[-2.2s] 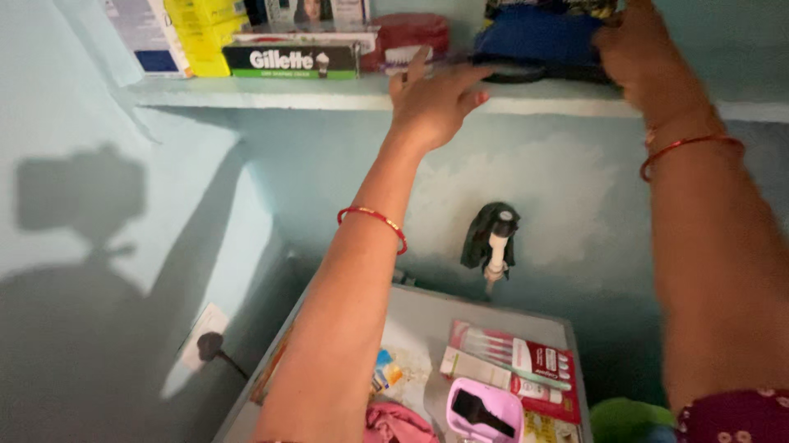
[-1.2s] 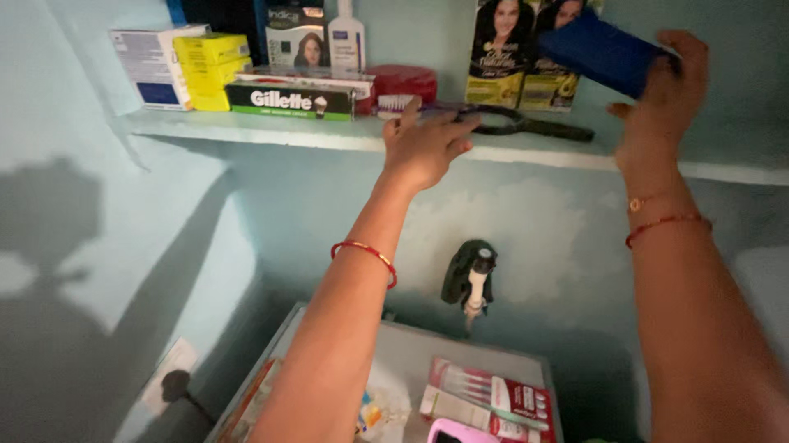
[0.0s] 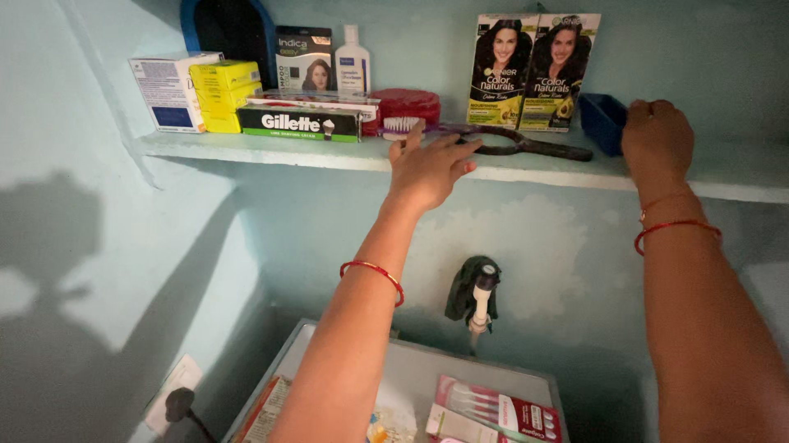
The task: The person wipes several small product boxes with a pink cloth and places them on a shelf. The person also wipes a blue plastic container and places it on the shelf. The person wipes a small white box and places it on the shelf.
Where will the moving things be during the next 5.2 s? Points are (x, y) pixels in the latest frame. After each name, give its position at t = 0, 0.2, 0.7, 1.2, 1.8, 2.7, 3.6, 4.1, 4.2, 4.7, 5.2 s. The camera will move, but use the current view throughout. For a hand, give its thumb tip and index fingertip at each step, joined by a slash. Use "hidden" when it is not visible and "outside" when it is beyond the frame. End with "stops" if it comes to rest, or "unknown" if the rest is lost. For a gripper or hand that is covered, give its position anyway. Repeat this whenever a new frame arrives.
blue plastic container: (604, 123) (605, 125) (622, 132) stops
small white box: (460, 427) (460, 427) (460, 427) (460, 427) (459, 440) outside outside outside outside outside outside
left hand: (472, 164)/(477, 141) (474, 167)/(475, 131) (490, 182)/(477, 127) outside/(352, 436) outside/(439, 415) outside outside outside outside outside outside
right hand: (638, 100)/(637, 119) (651, 97)/(651, 129) (605, 216)/(655, 176) outside outside outside outside outside outside outside outside

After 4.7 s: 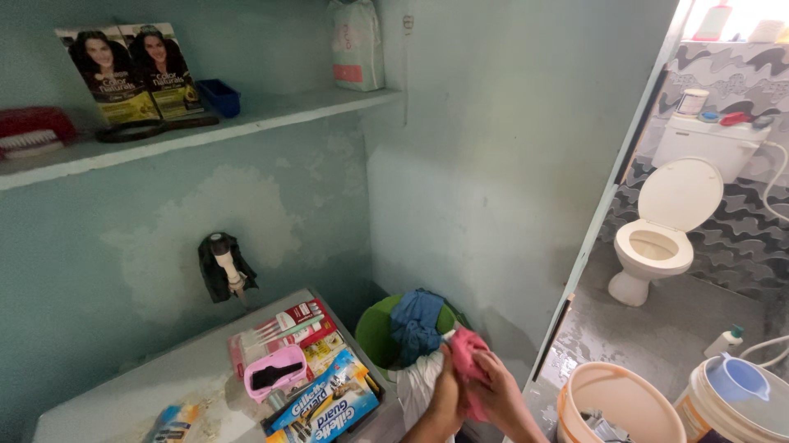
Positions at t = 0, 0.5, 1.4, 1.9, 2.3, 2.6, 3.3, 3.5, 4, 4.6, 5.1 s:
pink cloth: (469, 365) (470, 369) (513, 355) (471, 341) (472, 344) (517, 339) (504, 355) (544, 354) (530, 339) (493, 353) (509, 360)
small white box: (450, 345) (467, 346) (468, 369) (469, 382) (479, 372) (487, 364) (508, 367) (507, 363) (498, 350) (508, 338) (520, 351)
left hand: (448, 348)/(475, 343) (454, 347)/(484, 344) (462, 354)/(472, 362) (451, 347)/(474, 345) (453, 340)/(482, 340) (483, 352)/(495, 340) (489, 351)/(505, 352) (497, 369)/(504, 353) (473, 366)/(489, 342) (486, 345)/(499, 343) (496, 352)/(515, 350)
right hand: (470, 379)/(468, 356) (483, 390)/(472, 363) (526, 357)/(525, 335) (486, 368)/(473, 342) (478, 365)/(479, 341) (514, 343)/(521, 322) (510, 381)/(510, 355) (543, 351)/(548, 329) (529, 361)/(532, 334) (500, 380)/(498, 354) (521, 373)/(522, 351)

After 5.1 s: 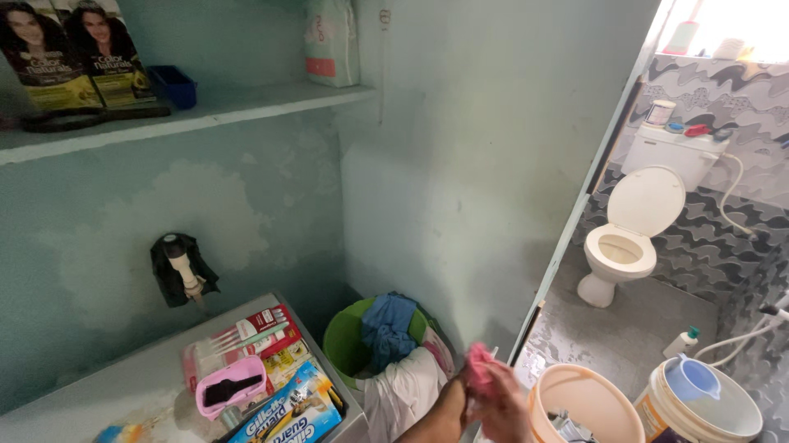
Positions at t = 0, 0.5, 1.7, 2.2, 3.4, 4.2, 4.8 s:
pink cloth: (480, 370) (515, 357) (483, 386) (489, 377) (486, 369) (469, 377) outside
small white box: (491, 359) (482, 372) (507, 367) (473, 372) (463, 390) (446, 387) (128, 392)
left hand: (467, 361)/(486, 359) (475, 370)/(489, 354) (479, 374)/(492, 367) (456, 359)/(479, 362) (461, 365)/(474, 378) (452, 392)/(454, 390) (137, 398)/(118, 378)
right hand: (490, 383)/(492, 361) (505, 363)/(518, 344) (488, 407)/(491, 379) (480, 397)/(491, 369) (486, 376)/(492, 345) (460, 358)/(457, 351) (197, 423)/(189, 392)

